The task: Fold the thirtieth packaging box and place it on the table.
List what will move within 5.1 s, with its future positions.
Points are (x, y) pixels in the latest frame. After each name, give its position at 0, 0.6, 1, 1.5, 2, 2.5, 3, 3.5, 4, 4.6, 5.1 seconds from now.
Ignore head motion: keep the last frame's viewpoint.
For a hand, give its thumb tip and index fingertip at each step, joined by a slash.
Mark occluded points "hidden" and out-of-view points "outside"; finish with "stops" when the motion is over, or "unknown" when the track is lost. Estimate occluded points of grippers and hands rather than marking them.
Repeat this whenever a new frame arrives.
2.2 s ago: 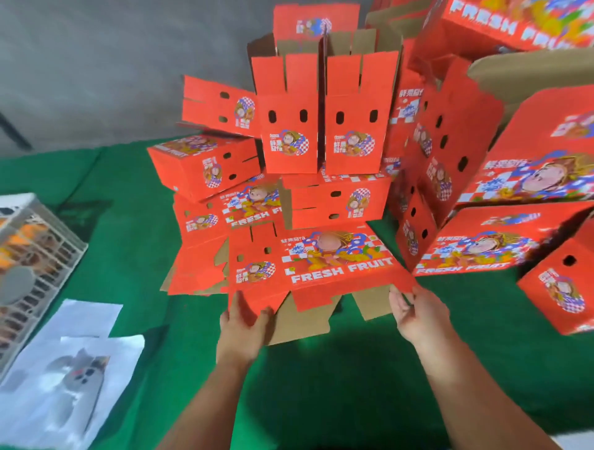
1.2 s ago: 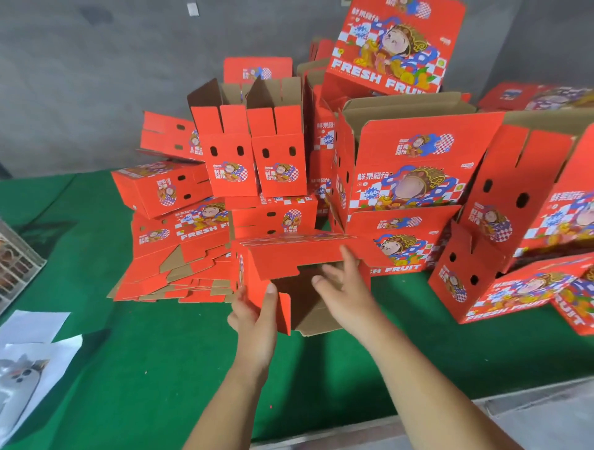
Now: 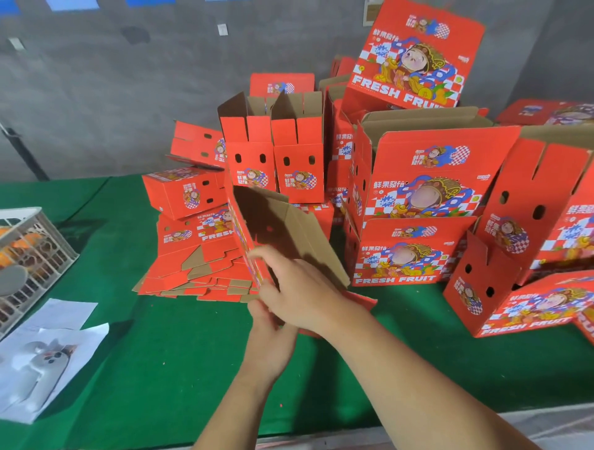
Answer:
red Fresh Fruit cardboard box: (288, 243) (312, 285) (331, 300) (317, 300) (300, 290) (295, 290) (302, 290) (308, 289) (318, 300) (296, 243) (283, 118)
left hand: (304, 312)/(281, 295) (259, 258)/(211, 242) (283, 279)/(285, 281) (245, 256)/(276, 270) (250, 267)/(237, 253) (237, 262)/(209, 240) (266, 276)/(272, 256) (293, 258)/(280, 226) (294, 264)/(280, 255) (222, 192)/(214, 195) (208, 133)/(193, 103)
right hand: (262, 281)/(251, 259) (358, 236)/(347, 228) (363, 250)/(378, 213) (359, 252)/(382, 213) (332, 266)/(351, 242) (325, 264)/(350, 228) (313, 271)/(348, 234) (356, 276)/(370, 248) (346, 259)/(385, 247) (345, 189)/(365, 195) (344, 71)/(386, 79)

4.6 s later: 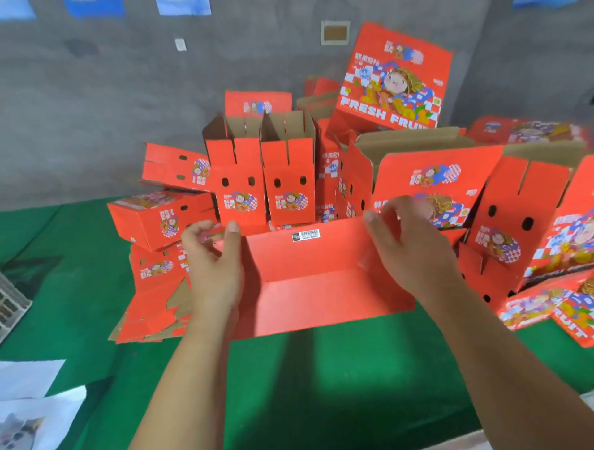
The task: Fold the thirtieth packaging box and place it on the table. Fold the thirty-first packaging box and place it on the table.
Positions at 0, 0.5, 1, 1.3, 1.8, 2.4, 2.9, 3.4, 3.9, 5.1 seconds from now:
red Fresh Fruit cardboard box: (320, 276) (305, 154) (295, 72) (276, 85) (268, 105) stops
red Fresh Fruit cardboard box: hidden hidden hidden hidden hidden (237, 284) (237, 284) (237, 284) (229, 290) (244, 308)
left hand: (232, 227)/(222, 230) (218, 166)/(196, 132) (245, 67)/(233, 41) (259, 102)/(266, 91) (272, 194)/(277, 183) (247, 339)/(245, 313) (223, 309)/(215, 289) (229, 315)/(218, 295) (226, 319)/(218, 296) (206, 356)/(207, 349)
right hand: (368, 218)/(384, 220) (378, 104)/(410, 109) (343, 82)/(384, 29) (321, 114)/(322, 92) (281, 189)/(278, 179) (267, 297)/(269, 292) (239, 299)/(235, 273) (215, 291)/(202, 274) (214, 288)/(214, 281) (318, 327)/(317, 321)

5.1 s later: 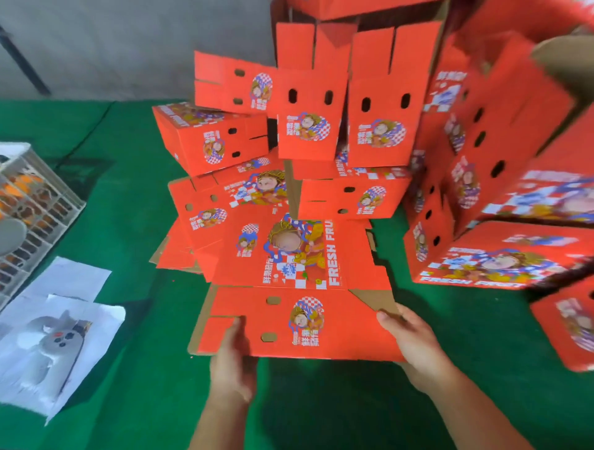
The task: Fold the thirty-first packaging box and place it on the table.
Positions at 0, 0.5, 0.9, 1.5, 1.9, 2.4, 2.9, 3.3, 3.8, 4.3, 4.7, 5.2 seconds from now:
red Fresh Fruit cardboard box: (297, 289) (339, 335) (344, 365) (404, 440) (380, 440) outside (274, 407) (297, 299) (328, 306) (355, 360) (337, 329) (380, 376)
left hand: (244, 317)/(246, 306) (260, 317)/(267, 297) (247, 325)/(249, 311) (277, 343)/(280, 313) (280, 320)/(275, 302) (266, 316)/(289, 285) (191, 284)/(200, 265) (181, 283)/(188, 273) (204, 299)/(216, 293) (275, 295)/(257, 261) (283, 298)/(247, 268) (299, 323)/(296, 298)
right hand: (378, 316)/(378, 307) (411, 359)/(400, 340) (459, 359)/(440, 324) (467, 343)/(462, 320) (505, 307)/(478, 278) (442, 284)/(427, 241) (440, 278)/(515, 209) (425, 253)/(466, 215) (486, 246)/(471, 242) (478, 246)/(417, 255) (466, 238)/(414, 250) (283, 279)/(379, 201)

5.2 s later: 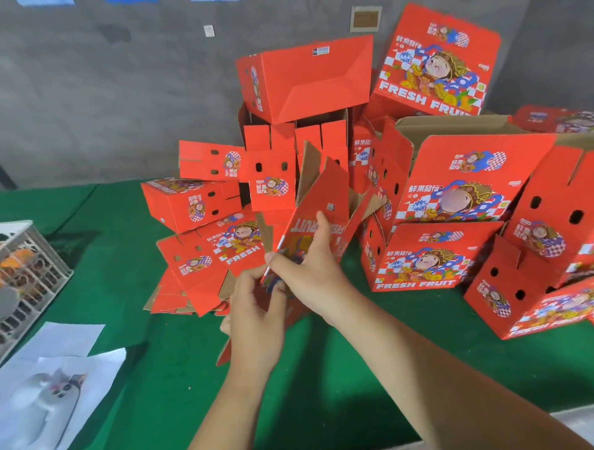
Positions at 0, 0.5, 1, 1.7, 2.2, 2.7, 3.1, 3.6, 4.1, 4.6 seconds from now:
red Fresh Fruit cardboard box: (306, 232) (303, 235) (311, 279) (325, 278) (349, 271) (344, 269) (345, 273) (348, 271) (349, 278) (349, 289)
left hand: (281, 286)/(277, 270) (285, 297)/(283, 282) (237, 267)/(237, 263) (288, 281)/(277, 256) (297, 269)/(294, 262) (311, 265)/(279, 239) (312, 271)/(319, 254) (312, 249)/(300, 218) (331, 245)/(311, 233) (327, 273)/(302, 240)
right hand: (267, 254)/(317, 207) (339, 234)/(334, 231) (397, 244)/(395, 238) (377, 245)/(380, 232) (397, 250)/(395, 234) (371, 259)/(359, 238) (347, 262)/(356, 215) (382, 262)/(385, 228) (369, 243)/(374, 226) (363, 271)/(374, 235)

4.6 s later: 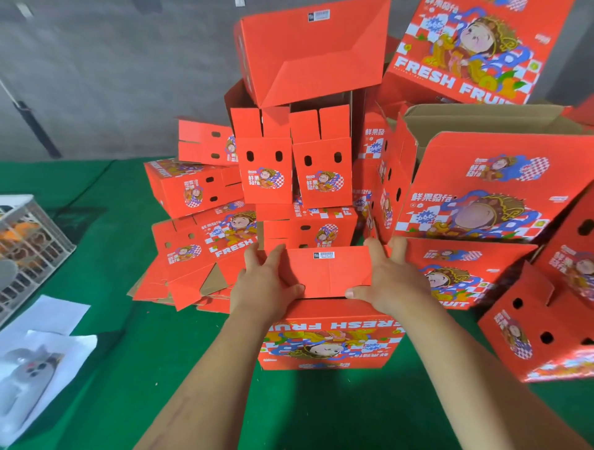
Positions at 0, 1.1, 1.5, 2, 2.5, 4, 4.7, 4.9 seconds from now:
red Fresh Fruit cardboard box: (327, 308) (305, 297) (291, 325) (281, 324) (271, 332) (271, 307) (282, 309) (281, 309)
left hand: (302, 287)/(280, 245) (225, 297)/(220, 272) (216, 277)/(206, 267) (206, 258)/(233, 262) (225, 283)/(216, 264) (221, 267)/(224, 249) (233, 280)/(235, 246) (230, 260)/(234, 255)
right hand: (347, 289)/(367, 246) (341, 305)/(362, 273) (333, 307)/(365, 283) (333, 287)/(335, 293) (253, 319)/(271, 314) (287, 289)/(298, 260) (342, 257)/(349, 235) (339, 252)/(345, 234)

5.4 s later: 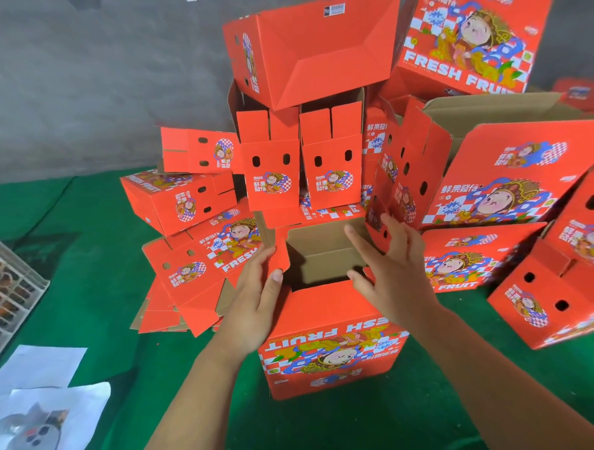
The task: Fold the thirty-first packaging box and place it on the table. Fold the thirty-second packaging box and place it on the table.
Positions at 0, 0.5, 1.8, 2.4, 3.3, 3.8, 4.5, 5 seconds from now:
red Fresh Fruit cardboard box: (329, 315) (331, 312) (349, 318) (345, 157) outside outside hidden hidden
left hand: (277, 273)/(275, 249) (289, 289)/(299, 260) (259, 265)/(284, 278) (262, 201)/(226, 149) (470, 42)/(463, 52) (464, 136)/(479, 130) (302, 245)/(310, 236) (248, 325)/(237, 294)
right hand: (354, 275)/(353, 234) (351, 270)/(351, 219) (378, 240)/(378, 239) (445, 148)/(455, 111) (583, 73)/outside (472, 133)/(479, 110) (311, 254)/(297, 242) (257, 304)/(250, 283)

